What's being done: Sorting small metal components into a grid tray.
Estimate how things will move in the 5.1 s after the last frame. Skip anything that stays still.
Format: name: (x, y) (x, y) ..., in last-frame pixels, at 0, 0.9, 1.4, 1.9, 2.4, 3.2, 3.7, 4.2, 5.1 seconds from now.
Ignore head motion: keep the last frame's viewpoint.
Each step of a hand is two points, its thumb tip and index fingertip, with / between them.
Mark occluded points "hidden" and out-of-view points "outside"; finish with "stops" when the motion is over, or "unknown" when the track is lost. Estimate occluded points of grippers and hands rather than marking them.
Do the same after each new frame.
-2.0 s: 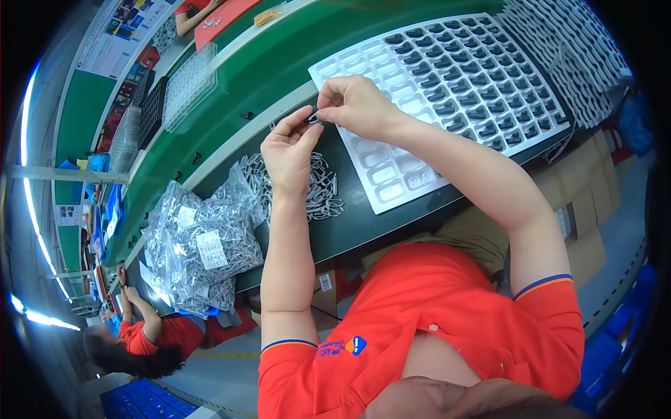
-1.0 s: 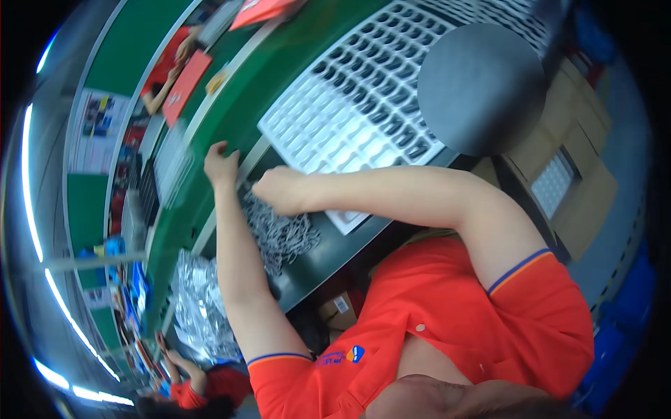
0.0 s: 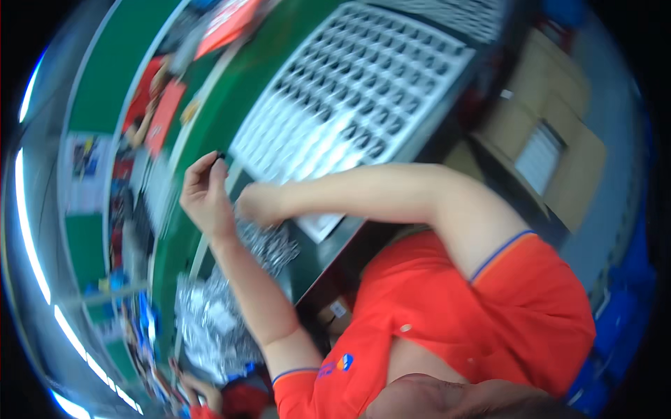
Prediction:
small black component: (221, 156) (243, 213) (238, 207) (236, 205) (239, 205) (205, 201) stops
small black component: hidden hidden hidden hidden hidden hidden (270, 99) (221, 214) (228, 208)
left hand: (217, 162)/(215, 156) (249, 213)/(247, 207) (247, 206)/(237, 199) (249, 204)/(241, 193) (241, 205)/(237, 195) (309, 116)/(309, 108) (279, 108)/(281, 97) (244, 198)/(238, 192) (244, 203)/(241, 196)
right hand: (263, 218)/(261, 216) (255, 203)/(250, 204) (243, 197)/(247, 196) (246, 193)/(248, 189) (254, 195)/(248, 190) (260, 213)/(256, 210) (260, 222)/(251, 216) (247, 189)/(248, 186) (248, 197)/(248, 190)

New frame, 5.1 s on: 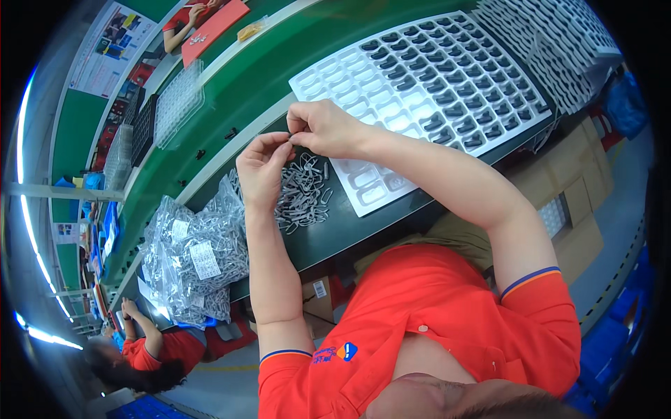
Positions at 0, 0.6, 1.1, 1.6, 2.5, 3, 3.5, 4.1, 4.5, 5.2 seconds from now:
small black component: (290, 137) (277, 85) (213, 145) stops
small black component: hidden hidden (415, 72) (276, 109) (296, 135) (300, 135) (282, 138) (239, 123) stops
small black component: hidden hidden hidden hidden hidden hidden hidden hidden (418, 65) (288, 130)
small silver loop: hidden hidden hidden (300, 154) (293, 137) (297, 137) hidden hidden hidden hidden
left hand: (287, 142)/(287, 134) (274, 89)/(272, 82) (401, 82)/(407, 79) (274, 116)/(274, 110) (298, 145)/(292, 130) (293, 140)/(293, 129) (276, 143)/(276, 133) (329, 77)/(331, 70) (390, 69)/(395, 66) (292, 130)/(291, 119)
right hand: (296, 138)/(298, 131) (307, 168)/(304, 166) (302, 177)/(292, 166) (309, 151)/(301, 151) (300, 131)/(303, 127) (300, 133)/(304, 129) (303, 142)/(298, 135) (314, 163)/(304, 161) (299, 153)/(291, 141) (298, 121)/(300, 120)

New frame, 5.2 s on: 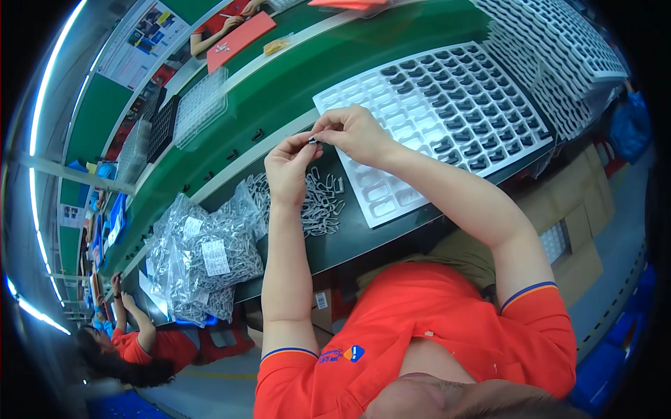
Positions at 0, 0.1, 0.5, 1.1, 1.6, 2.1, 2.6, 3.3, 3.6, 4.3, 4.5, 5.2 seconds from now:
small black component: (312, 140) (306, 142) (305, 141) (280, 102) (263, 125) stops
small black component: hidden hidden hidden hidden (411, 87) (362, 71) (315, 130) (319, 136) (289, 114) (263, 126) stops
small black component: hidden hidden hidden hidden hidden hidden hidden hidden hidden (400, 80) (396, 73) (340, 133)
small silver loop: hidden hidden hidden hidden hidden (340, 160) (320, 134) (320, 138) hidden hidden hidden hidden
small silver loop: hidden hidden hidden hidden hidden hidden hidden hidden hidden hidden (367, 140) (340, 128)
left hand: (311, 144)/(310, 134) (312, 145)/(310, 134) (310, 146)/(309, 137) (277, 108)/(277, 102) (395, 90)/(400, 84) (356, 77)/(359, 69) (318, 139)/(316, 127) (318, 140)/(318, 132) (281, 120)/(279, 111) (389, 83)/(393, 78) (386, 80)/(391, 72) (337, 137)/(337, 131)
right hand: (318, 136)/(320, 135) (317, 138)/(319, 137) (316, 139)/(321, 138) (320, 175)/(312, 174) (337, 178)/(326, 173) (353, 158)/(347, 157) (327, 131)/(331, 130) (328, 141)/(329, 135) (331, 181)/(327, 180) (352, 198)/(347, 193) (375, 143)/(371, 138) (344, 122)/(340, 121)

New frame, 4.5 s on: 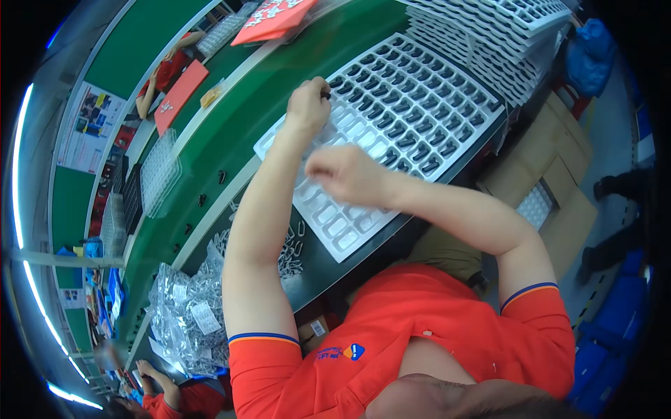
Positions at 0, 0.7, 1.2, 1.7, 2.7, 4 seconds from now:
small black component: (326, 94) (243, 208) (233, 220) (242, 215) (237, 155) (172, 230)
small silver loop: (308, 176) (283, 169) (283, 180) (284, 181) hidden hidden
left hand: (322, 102)/(325, 92) (283, 178)/(283, 170) (288, 183)/(283, 171) (280, 182)/(281, 174) (238, 152)/(232, 147) (265, 154)/(260, 146)
right hand: (317, 177)/(312, 174) (285, 162)/(282, 161) (289, 175)/(290, 172) (288, 180)/(291, 175) (293, 229)/(294, 228) (257, 149)/(255, 149)

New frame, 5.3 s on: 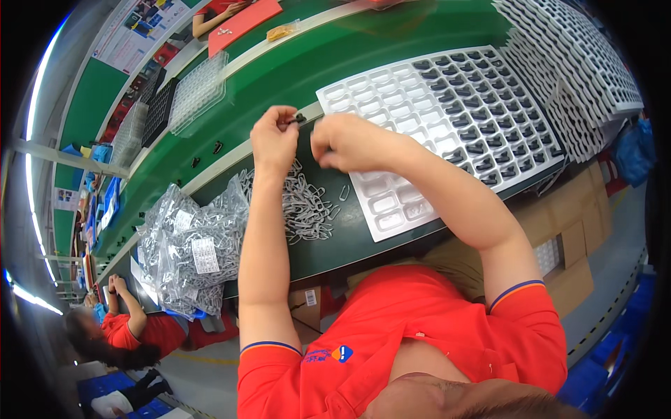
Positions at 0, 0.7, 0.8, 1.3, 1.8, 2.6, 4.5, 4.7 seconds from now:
small black component: (299, 118) hidden hidden hidden (230, 134) stops
small black component: hidden hidden (451, 81) (395, 51) (317, 125) (322, 120) hidden hidden
left hand: (295, 122)/(292, 112) (402, 81)/(406, 71) (422, 85)/(426, 77) (366, 53)/(372, 47) (310, 131)/(307, 118) (309, 127)/(306, 116) (416, 126)/(412, 123) (324, 143)/(326, 138)
right hand: (322, 151)/(321, 144) (309, 169)/(299, 166) (303, 155)/(292, 150) (314, 143)/(306, 139) (315, 119)/(317, 119) (320, 118)/(325, 118) (202, 338)/(191, 323) (208, 409)/(214, 394)

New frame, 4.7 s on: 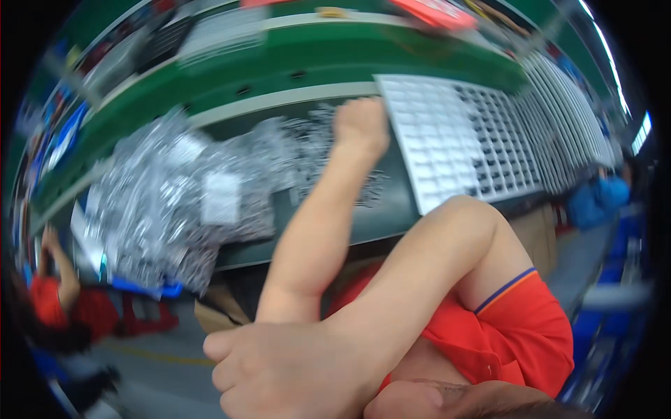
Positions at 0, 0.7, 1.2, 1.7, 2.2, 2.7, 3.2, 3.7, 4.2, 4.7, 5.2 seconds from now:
white plastic grid tray: (463, 138) (463, 138) (463, 138) (463, 138) (463, 138) (463, 138) (463, 138) (461, 138) (463, 134) (460, 124) (482, 120)
small black component: hidden (384, 103) (389, 100) (400, 109) (405, 107) (405, 110) (342, 75) (376, 72) (376, 72) hidden hidden
small silver loop: hidden hidden hidden (398, 101) (384, 113) (384, 115) hidden hidden hidden hidden hidden
left hand: (372, 121)/(373, 118) (372, 109)/(371, 103) (371, 103)/(369, 100) (378, 112)/(377, 106) (384, 119)/(381, 108) (380, 115)/(379, 107) (327, 74)/(329, 69) (473, 231)/(472, 203) (466, 207)/(453, 173) (440, 132)/(419, 101) (433, 44)/(424, 41)
right hand: outside/(277, 414) (464, 171)/(461, 169) (386, 186)/(388, 186) (402, 98)/(399, 97) (397, 110)/(399, 110) (392, 111)/(396, 111) (402, 97)/(404, 97) (464, 93)/(457, 85) (474, 96)/(467, 87) (494, 111)/(487, 106) (511, 172)/(513, 172)

